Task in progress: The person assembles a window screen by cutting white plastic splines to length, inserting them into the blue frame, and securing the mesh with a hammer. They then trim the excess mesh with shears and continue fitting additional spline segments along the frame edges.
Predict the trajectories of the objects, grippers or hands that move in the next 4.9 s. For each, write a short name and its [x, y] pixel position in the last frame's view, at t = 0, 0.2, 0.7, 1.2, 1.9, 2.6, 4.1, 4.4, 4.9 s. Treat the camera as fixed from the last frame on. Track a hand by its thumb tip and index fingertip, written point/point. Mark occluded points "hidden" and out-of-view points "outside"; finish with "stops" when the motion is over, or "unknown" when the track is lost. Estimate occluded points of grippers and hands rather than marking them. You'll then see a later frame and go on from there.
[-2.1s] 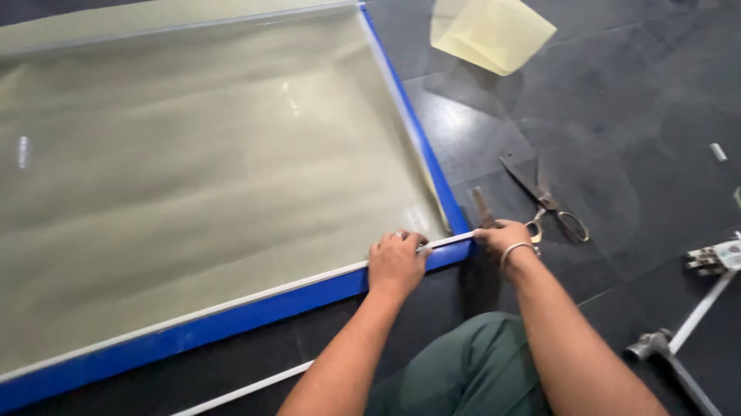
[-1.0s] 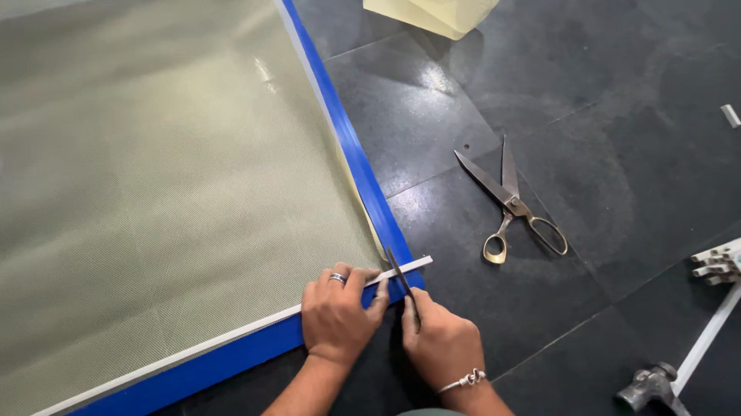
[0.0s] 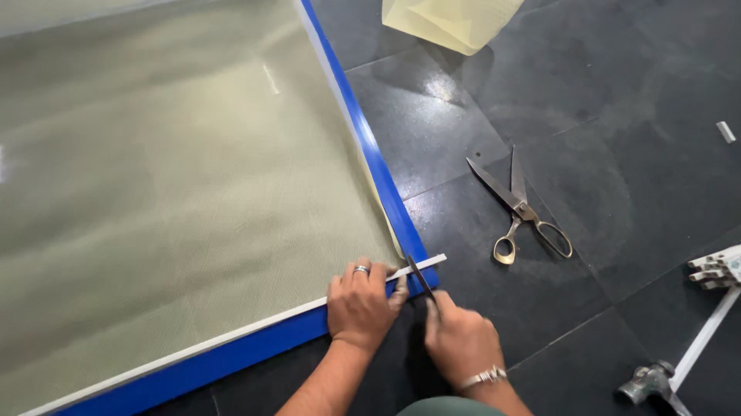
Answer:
long white plastic spline: [174, 358] [163, 364] [87, 399] outside outside outside outside outside outside
flat rusty metal blade: [423, 283] [418, 278] [625, 372] [471, 376] [184, 414] outside [175, 395] [178, 381] [200, 408]
left hand: [402, 276]/[386, 272] [399, 284]/[385, 277] [394, 295]/[390, 278] [406, 412]/[393, 389] outside/[147, 407] [157, 409]/[160, 393] [166, 400]/[170, 391] [172, 401]/[176, 391] [171, 394]/[172, 383]
right hand: [428, 302]/[434, 300] [425, 299]/[430, 300] [609, 405]/[608, 384] [450, 405]/[441, 402] outside outside outside [196, 412]/[214, 402] outside

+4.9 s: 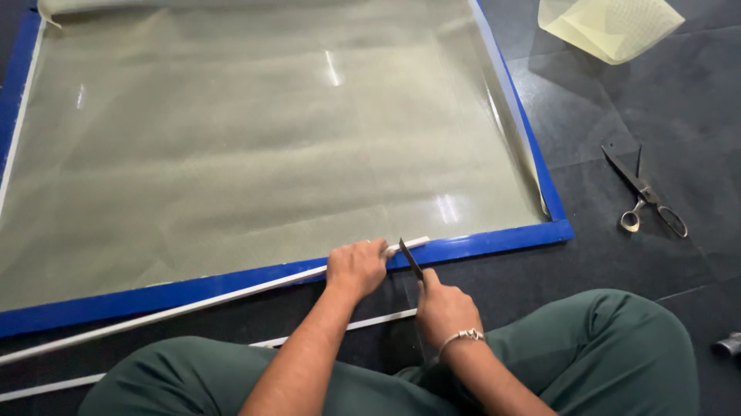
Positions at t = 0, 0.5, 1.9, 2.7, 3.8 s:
long white plastic spline: [208, 303] [208, 313] [240, 319] [186, 350] [179, 305]
flat rusty metal blade: [413, 263] [401, 242] [422, 258] [444, 325] [444, 325]
left hand: [391, 251]/[382, 248] [389, 250]/[382, 250] [401, 251]/[393, 249] [410, 286]/[407, 289] [418, 292]/[417, 280]
right hand: [418, 279]/[423, 277] [411, 267]/[415, 264] [433, 284]/[435, 279] [430, 288]/[425, 273] [432, 286]/[427, 279]

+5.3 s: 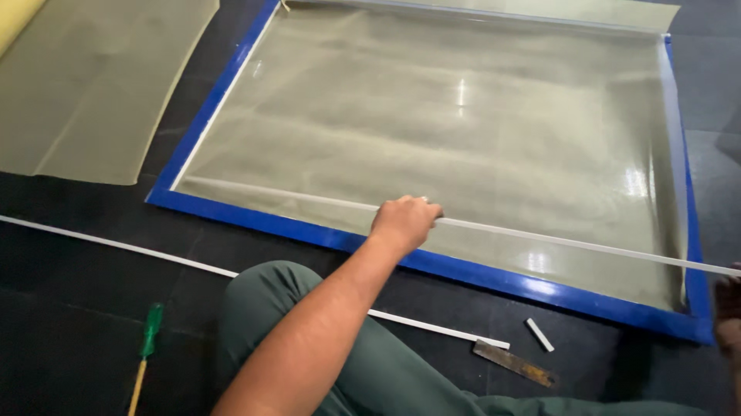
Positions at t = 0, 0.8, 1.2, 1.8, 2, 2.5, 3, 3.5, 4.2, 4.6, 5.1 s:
long white plastic spline: [457, 223] [350, 226] [350, 227] [356, 227] [353, 228] [362, 236] [360, 237] [365, 236] [367, 238] [385, 243] [385, 244]
left hand: [430, 223]/[434, 219] [408, 238]/[410, 236] [409, 239]/[410, 234] [406, 240]/[407, 236] [404, 244]/[406, 238] [433, 286]/[441, 252] [429, 280]/[436, 256] [488, 299]/[487, 266] [528, 311]/[518, 277] [562, 317]/[559, 288] [562, 317]/[557, 285]
right hand: [719, 254]/[711, 254] [652, 297]/[655, 290] [694, 308]/[676, 296] [678, 348]/[671, 304] [675, 346]/[668, 309] [675, 346]/[668, 309] [678, 341]/[667, 307] [531, 310]/[537, 278] [592, 325]/[587, 292] [588, 323]/[585, 295] [653, 338]/[646, 308]

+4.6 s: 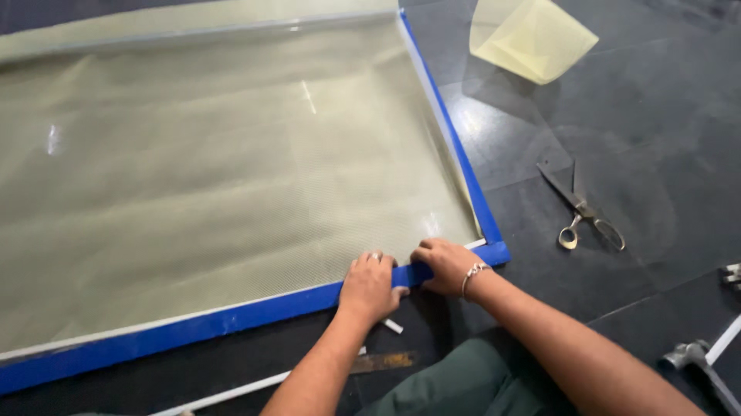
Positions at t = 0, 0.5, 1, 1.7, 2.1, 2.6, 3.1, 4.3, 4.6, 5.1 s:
long white plastic spline: [214, 310] [219, 308] [240, 300] [279, 284] [288, 279] [333, 269] [327, 267] [336, 254] [321, 262] [230, 299]
metal ball-peen hammer: [716, 381] [716, 381] [716, 381] [716, 381] [716, 381] [724, 390] [593, 235] [550, 170] [565, 201] [578, 263]
left hand: [405, 290]/[393, 266] [404, 291]/[391, 265] [450, 281]/[443, 250] [463, 281]/[454, 246] [462, 282]/[456, 249] [460, 286]/[444, 255] [460, 288]/[446, 259] [467, 293]/[448, 266] [470, 290]/[450, 259] [285, 326]/[279, 291]
right hand: [427, 283]/[416, 261] [474, 270]/[461, 248] [473, 267]/[457, 250] [482, 271]/[474, 249] [471, 272]/[466, 247] [699, 395]/[723, 355] [565, 258]/[565, 226] [500, 220]/[488, 201] [511, 242]/[504, 224] [566, 272]/[577, 260]

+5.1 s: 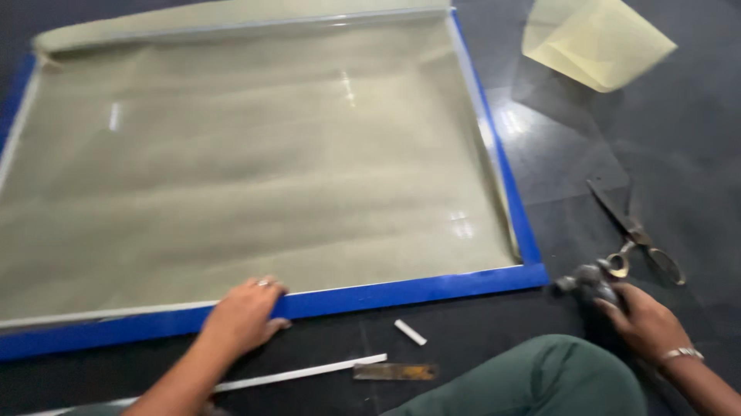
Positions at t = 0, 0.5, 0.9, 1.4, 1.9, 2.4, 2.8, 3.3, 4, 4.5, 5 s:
long white plastic spline: [220, 303] [328, 278] [313, 282] [295, 296] [294, 291] [299, 281] [295, 276] stops
metal ball-peen hammer: [614, 300] [525, 247] [329, 233] [262, 243] [194, 235] [112, 258] [73, 242] outside [546, 226] [634, 301] [625, 300]
blue window frame with mesh: [249, 153] [249, 153] [249, 153] [249, 153] [249, 153] [249, 153] [249, 153] [249, 153] [249, 153] [249, 153] [276, 147]
left hand: [287, 326]/[285, 290] [306, 315]/[309, 279] [204, 329]/[212, 290] [215, 331]/[188, 299] [221, 322]/[182, 297] [225, 315]/[198, 291] [222, 318]/[197, 288] [216, 318]/[184, 280] [196, 322]/[164, 290] [200, 329]/[199, 289] [250, 291]/[258, 269]
right hand: [600, 303]/[614, 291] [532, 263]/[540, 238] [364, 243]/[360, 221] [314, 260]/[294, 243] [247, 248]/[242, 230] [175, 266]/[159, 252] [135, 247]/[130, 231] [30, 294]/[17, 278] [538, 247]/[537, 225] [619, 294]/[597, 278] [544, 212]/[570, 198]

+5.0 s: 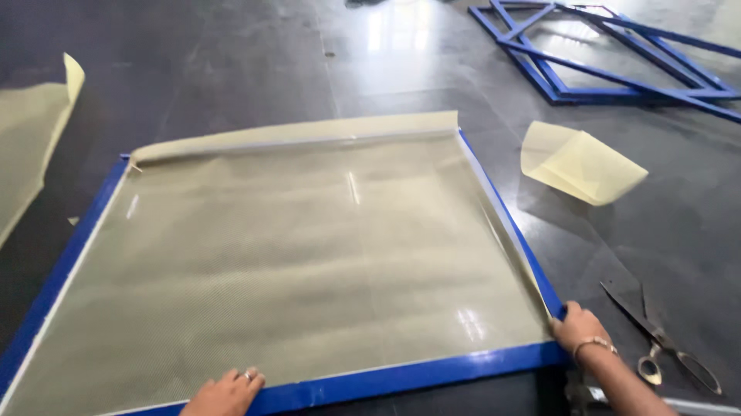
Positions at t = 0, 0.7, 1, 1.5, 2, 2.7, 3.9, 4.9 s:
long white plastic spline: [289, 382] [243, 292] [179, 278] [175, 281] [182, 253] [235, 229] [226, 237] [226, 237]
blue window frame with mesh: [289, 248] [322, 208] [289, 212] [284, 219] [307, 218] [371, 243] [364, 227] [364, 227]
left hand: [250, 397]/[260, 372] [274, 299]/[239, 292] [253, 339]/[203, 333] [244, 369]/[194, 352] [209, 344]/[177, 313] [242, 350]/[235, 308] outside outside
right hand: [540, 314]/[563, 301] [478, 369]/[511, 356] outside/[401, 410] [444, 310]/[436, 292] [410, 355]/[411, 320] [431, 410]/[438, 373] outside outside

